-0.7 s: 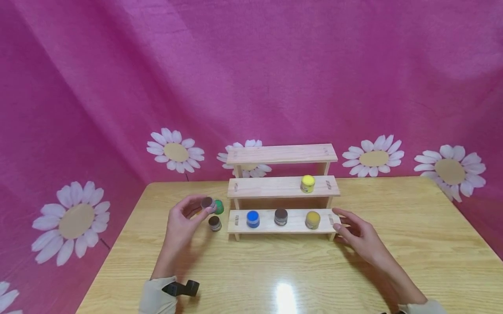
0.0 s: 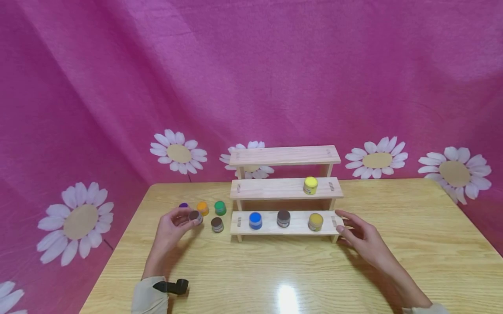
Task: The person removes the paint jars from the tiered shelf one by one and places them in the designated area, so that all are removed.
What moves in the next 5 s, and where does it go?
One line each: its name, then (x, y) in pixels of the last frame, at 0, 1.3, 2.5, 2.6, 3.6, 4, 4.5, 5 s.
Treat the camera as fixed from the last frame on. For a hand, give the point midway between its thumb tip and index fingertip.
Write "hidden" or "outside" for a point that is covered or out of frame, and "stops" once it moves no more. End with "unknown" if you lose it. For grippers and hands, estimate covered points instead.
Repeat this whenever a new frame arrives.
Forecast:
left hand: (202, 213) (202, 212) (264, 191) (270, 190) (307, 181) (311, 181) (312, 181) (303, 186)

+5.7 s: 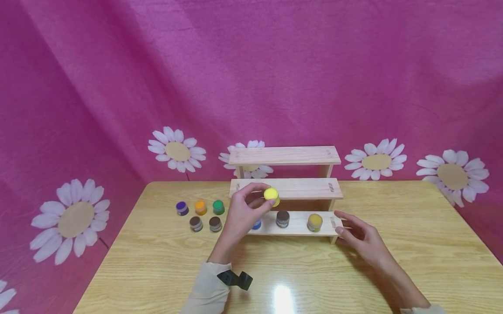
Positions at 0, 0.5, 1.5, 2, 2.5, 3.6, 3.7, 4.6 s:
bright yellow paint jar: (271, 196) (245, 199) (200, 205) (181, 211) (177, 220) stops
left hand: (275, 193) (249, 195) (205, 201) (187, 207) (182, 215) (179, 205) (182, 204) (216, 203)

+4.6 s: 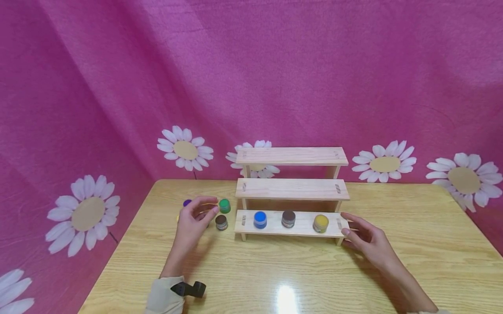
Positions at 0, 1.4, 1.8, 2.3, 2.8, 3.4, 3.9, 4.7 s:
blue paint jar: (260, 220) (260, 220) (259, 219) (248, 221) (235, 225) (222, 236) (217, 241) (220, 243)
left hand: (222, 202) (265, 214) (264, 214) (254, 215) (241, 220) (228, 230) (223, 235) (222, 228)

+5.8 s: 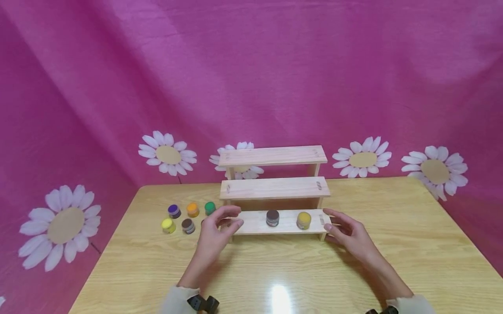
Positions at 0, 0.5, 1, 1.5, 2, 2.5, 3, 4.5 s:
brown paint jar: (272, 218) (272, 218) (273, 218) (269, 217) (256, 220) (229, 224) (202, 227) (185, 246)
left hand: (245, 212) (273, 208) (276, 212) (274, 212) (260, 215) (233, 218) (207, 222) (190, 238)

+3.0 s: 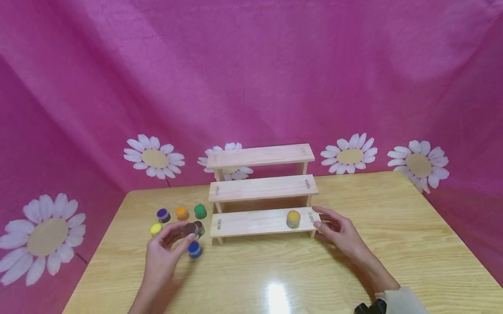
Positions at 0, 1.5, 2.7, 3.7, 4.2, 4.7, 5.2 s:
brown paint jar: (191, 231) (175, 250) stops
left hand: (197, 226) (180, 242) (217, 228) (264, 217) (281, 214) (294, 214) (295, 214)

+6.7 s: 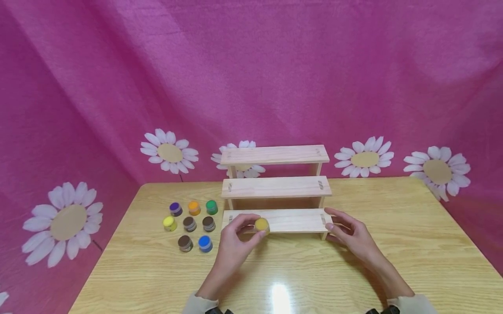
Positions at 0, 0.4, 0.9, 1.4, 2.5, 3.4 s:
ochre paint jar: (262, 227) (249, 230) (224, 235) (193, 241) (163, 242) (164, 245)
left hand: (266, 221) (252, 223) (228, 230) (197, 234) (169, 236) (169, 236)

